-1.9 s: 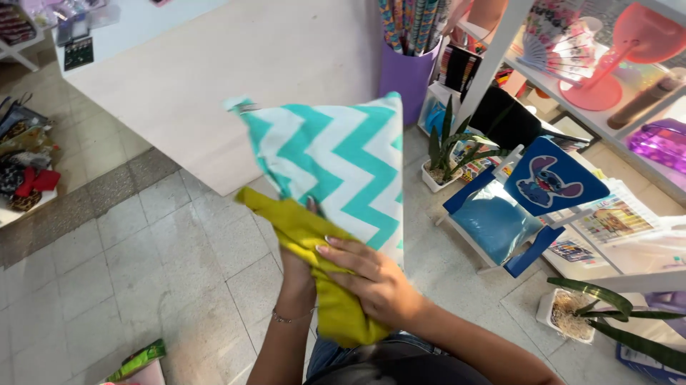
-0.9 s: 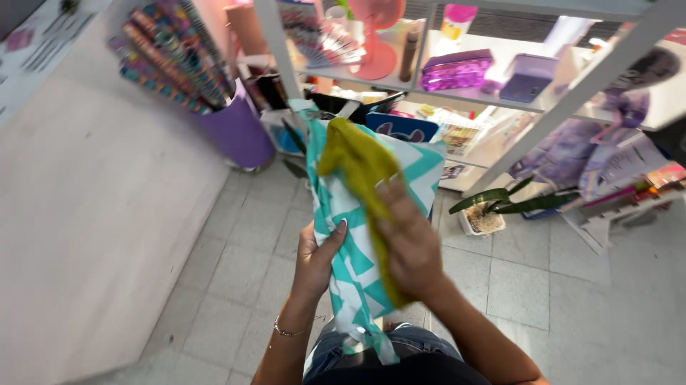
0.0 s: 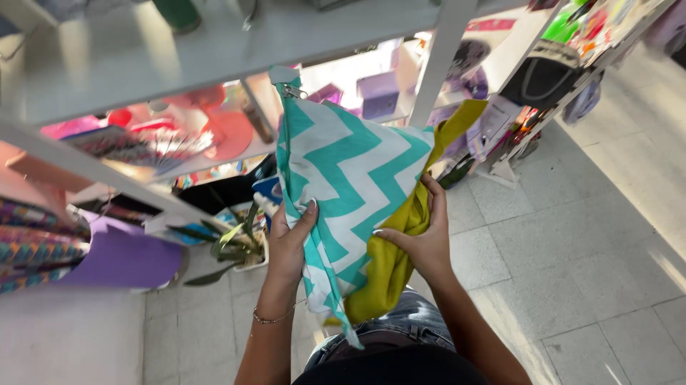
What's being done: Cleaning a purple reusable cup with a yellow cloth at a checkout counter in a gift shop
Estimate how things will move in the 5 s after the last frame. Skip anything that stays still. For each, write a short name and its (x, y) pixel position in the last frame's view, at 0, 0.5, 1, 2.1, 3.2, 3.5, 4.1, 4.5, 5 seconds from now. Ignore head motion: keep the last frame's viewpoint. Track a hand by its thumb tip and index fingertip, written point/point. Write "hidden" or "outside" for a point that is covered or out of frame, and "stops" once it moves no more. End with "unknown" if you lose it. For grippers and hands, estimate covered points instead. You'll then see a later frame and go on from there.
teal and white chevron pouch: (343, 192) (393, 114) (406, 54) outside outside outside outside hidden hidden
yellow cloth: (399, 241) (449, 166) (389, 162) (401, 117) (391, 105) (436, 84) (576, 178) outside outside
left hand: (311, 201)/(313, 188) (398, 124)/(381, 117) (405, 120)/(371, 67) (309, 24)/outside (342, 10)/outside (347, 24)/outside (553, 190)/(590, 134) outside outside
right hand: (377, 232)/(426, 173) (444, 119)/(467, 99) (390, 130)/(420, 101) (421, 100)/(436, 84) (403, 95)/(419, 70) (448, 111)/(437, 75) (592, 190)/(583, 172) outside outside

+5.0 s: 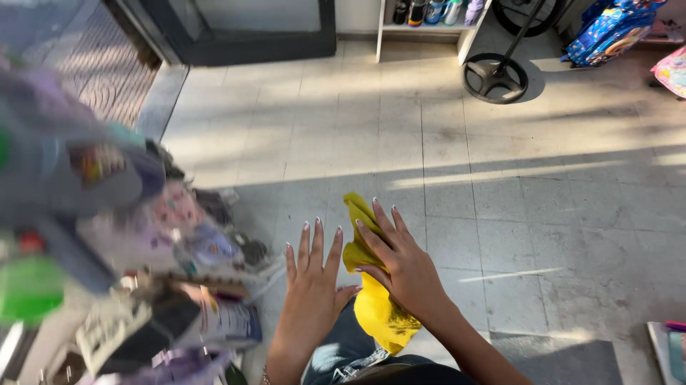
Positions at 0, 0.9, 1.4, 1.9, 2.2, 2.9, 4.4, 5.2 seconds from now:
yellow cloth: (377, 289) (385, 17) outside outside outside outside outside outside
left hand: (362, 289)/(341, 231) (367, 33)/outside outside outside outside outside outside outside
right hand: (360, 268)/(358, 223) (378, 6)/outside outside outside outside outside outside outside

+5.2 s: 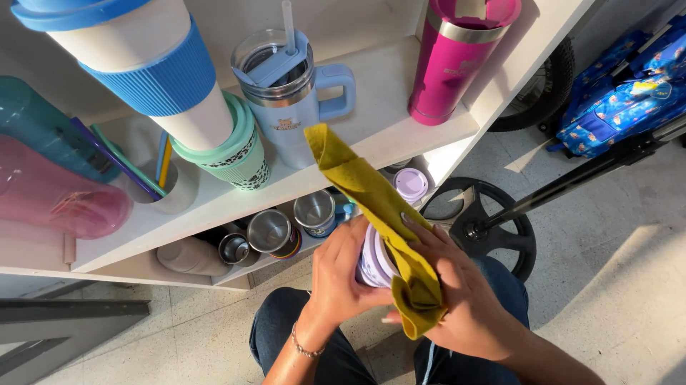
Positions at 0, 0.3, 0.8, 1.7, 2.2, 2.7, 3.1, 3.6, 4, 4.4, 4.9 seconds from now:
yellow cloth: (391, 230) (400, 267) (433, 240) (439, 229) (440, 199) (436, 216) (412, 225) (389, 283) (429, 270) (428, 278) (404, 234)
purple floral reusable cup: (375, 260) (381, 279) (405, 253) (396, 238) (433, 253) (409, 285) (387, 278) (397, 196) (392, 107) stops
left hand: (405, 297)/(372, 220) (404, 308)/(397, 253) (437, 282)/(404, 213) (388, 227)/(391, 209) (460, 293)/(404, 211) (416, 306)/(410, 240) (391, 288)/(377, 225) (420, 230)/(376, 169) (415, 141)/(360, 96) (399, 173)/(366, 142) (398, 224)/(393, 209)
right hand: (384, 318)/(412, 243) (440, 310)/(415, 274) (444, 270)/(453, 231) (434, 286)/(432, 242) (435, 274)/(478, 228) (469, 276)/(447, 251) (426, 285)/(422, 238) (407, 244)/(417, 233) (440, 243)/(447, 244) (410, 225)/(419, 196) (406, 215)/(410, 197)

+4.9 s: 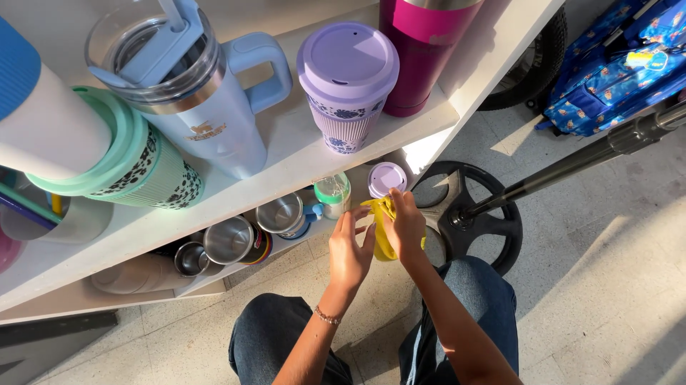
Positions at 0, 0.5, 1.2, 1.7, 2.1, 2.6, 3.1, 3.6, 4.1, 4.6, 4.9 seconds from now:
yellow cloth: (384, 230) (401, 241) (412, 265) (400, 242) (399, 267) (381, 333) (396, 298) (457, 218) (389, 268) hidden hidden
purple floral reusable cup: (387, 181) (392, 200) (388, 302) outside hidden hidden hidden outside hidden hidden hidden
left hand: (374, 226)/(367, 209) (392, 233)/(370, 174) (390, 281)/(383, 221) (399, 307)/(362, 223) (408, 322)/(363, 234) outside/(429, 303) (416, 335)/(414, 251) (401, 265)/(407, 232) (375, 305)/(393, 273) unknown
right hand: (385, 209)/(390, 190) (394, 219)/(392, 208) (424, 259)/(428, 229) (396, 289)/(396, 240) (437, 335)/(385, 286) outside/(434, 354) (431, 328)/(414, 304) (437, 287)/(444, 249) (407, 344)/(389, 272) unknown

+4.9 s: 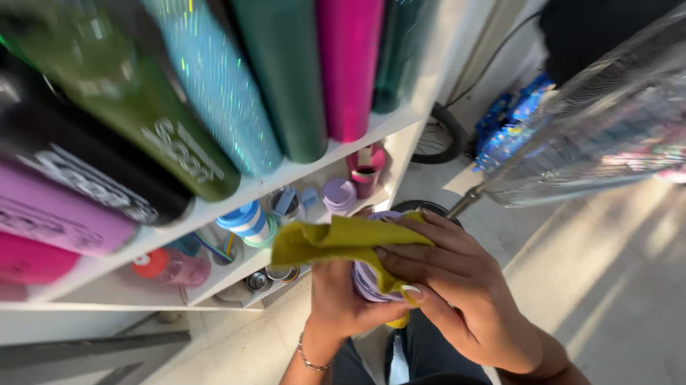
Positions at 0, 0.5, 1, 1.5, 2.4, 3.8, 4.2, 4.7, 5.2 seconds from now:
yellow cloth: (354, 246) outside hidden hidden hidden hidden hidden hidden hidden
purple floral reusable cup: (377, 273) outside hidden hidden hidden hidden hidden hidden hidden
left hand: (409, 305)/(371, 226) outside unknown

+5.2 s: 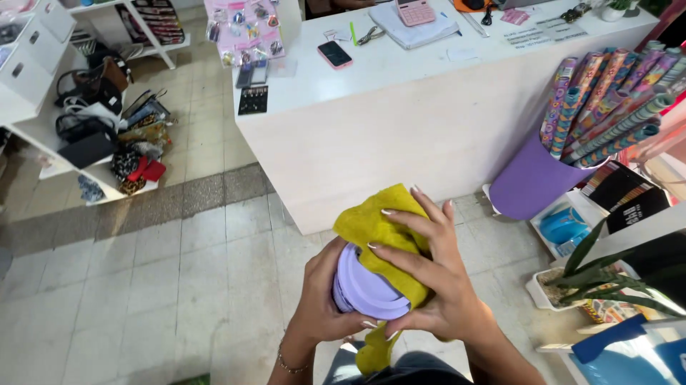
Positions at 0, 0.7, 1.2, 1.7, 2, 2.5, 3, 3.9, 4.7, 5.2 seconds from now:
yellow cloth: (388, 235) (350, 80) (339, 46) (334, 21) (340, 35) (344, 55) (349, 56) (346, 74) (349, 73) (353, 70)
purple floral reusable cup: (367, 287) (350, 87) (337, 40) (327, 40) (326, 39) (336, 43) (335, 48) (333, 54) (331, 52) (334, 47)
left hand: (375, 322)/(363, 235) (361, 106)/(351, 64) (325, 37)/(354, 31) (333, 52)/(332, 19) (334, 57)/(325, 18) (327, 47)/(354, 30) (325, 41)/(359, 37) (317, 59)/(355, 42) (310, 48)/(351, 37) (338, 80)/(327, 17)
right hand: (395, 339)/(373, 251) (370, 95)/(356, 90) (363, 42)/(348, 44) (337, 37)/(342, 24) (343, 46)/(350, 33) (347, 62)/(366, 42) (345, 66)/(356, 59) (347, 76)/(346, 76) (354, 68)/(354, 76) (356, 67)/(359, 73)

